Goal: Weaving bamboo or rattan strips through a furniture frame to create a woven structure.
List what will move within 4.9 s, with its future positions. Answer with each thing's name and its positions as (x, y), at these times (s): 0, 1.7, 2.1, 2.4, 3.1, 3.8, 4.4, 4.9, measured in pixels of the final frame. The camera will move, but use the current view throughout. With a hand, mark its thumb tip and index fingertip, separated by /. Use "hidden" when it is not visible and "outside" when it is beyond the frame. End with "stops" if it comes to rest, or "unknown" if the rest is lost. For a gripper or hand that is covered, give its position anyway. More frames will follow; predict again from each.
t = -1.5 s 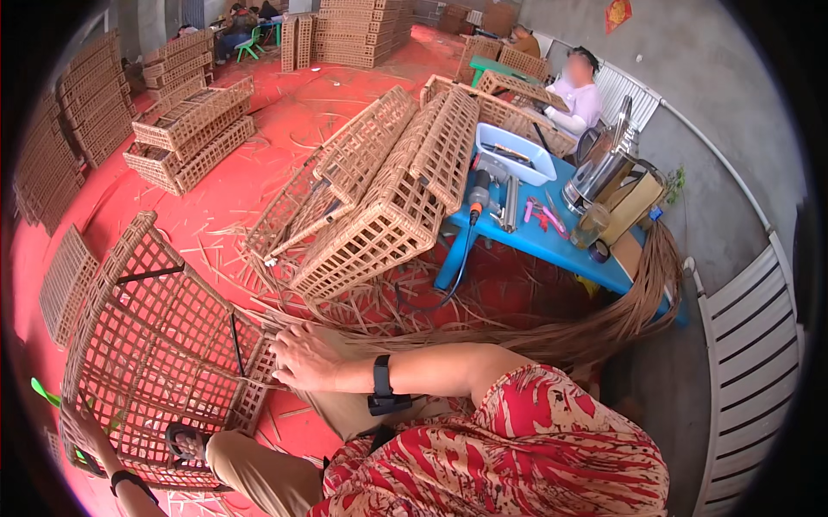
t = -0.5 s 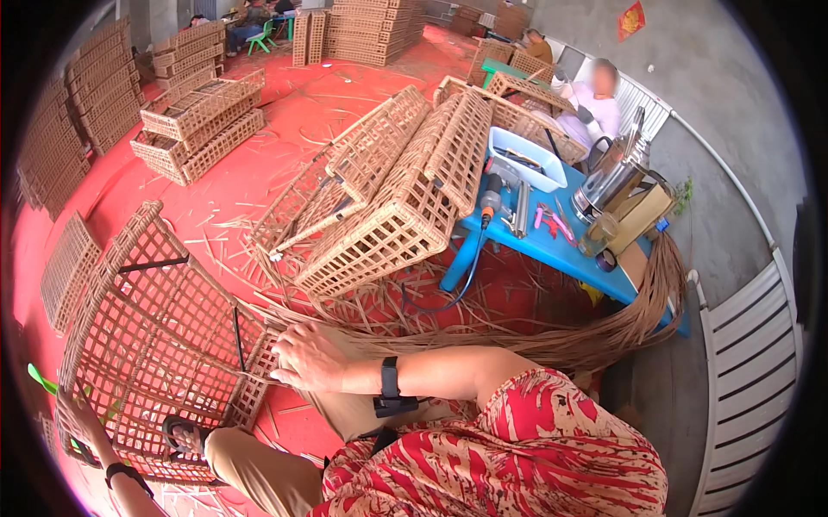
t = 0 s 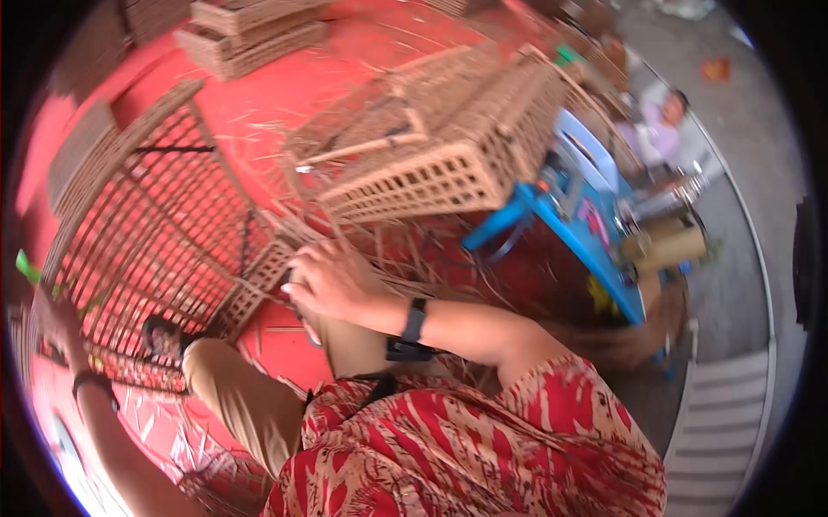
right hand: (293, 286)/(297, 264) (307, 278)/(313, 261) (310, 277)/(314, 260) (312, 278)/(312, 254) (576, 144)/(595, 150) (332, 261)/(338, 212) (315, 271)/(317, 247) (316, 269)/(320, 250)

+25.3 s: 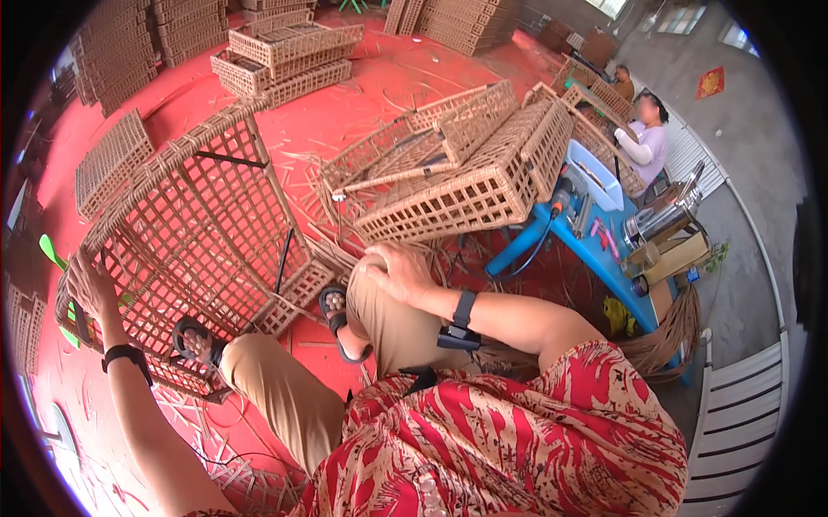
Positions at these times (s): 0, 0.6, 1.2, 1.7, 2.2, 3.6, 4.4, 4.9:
right hand: (370, 267)/(373, 250) (372, 265)/(374, 249) (368, 266)/(372, 248) (370, 267)/(373, 251) (370, 265)/(373, 248) (366, 267)/(370, 246) (374, 80)/(423, 19) (348, 280)/(348, 231)

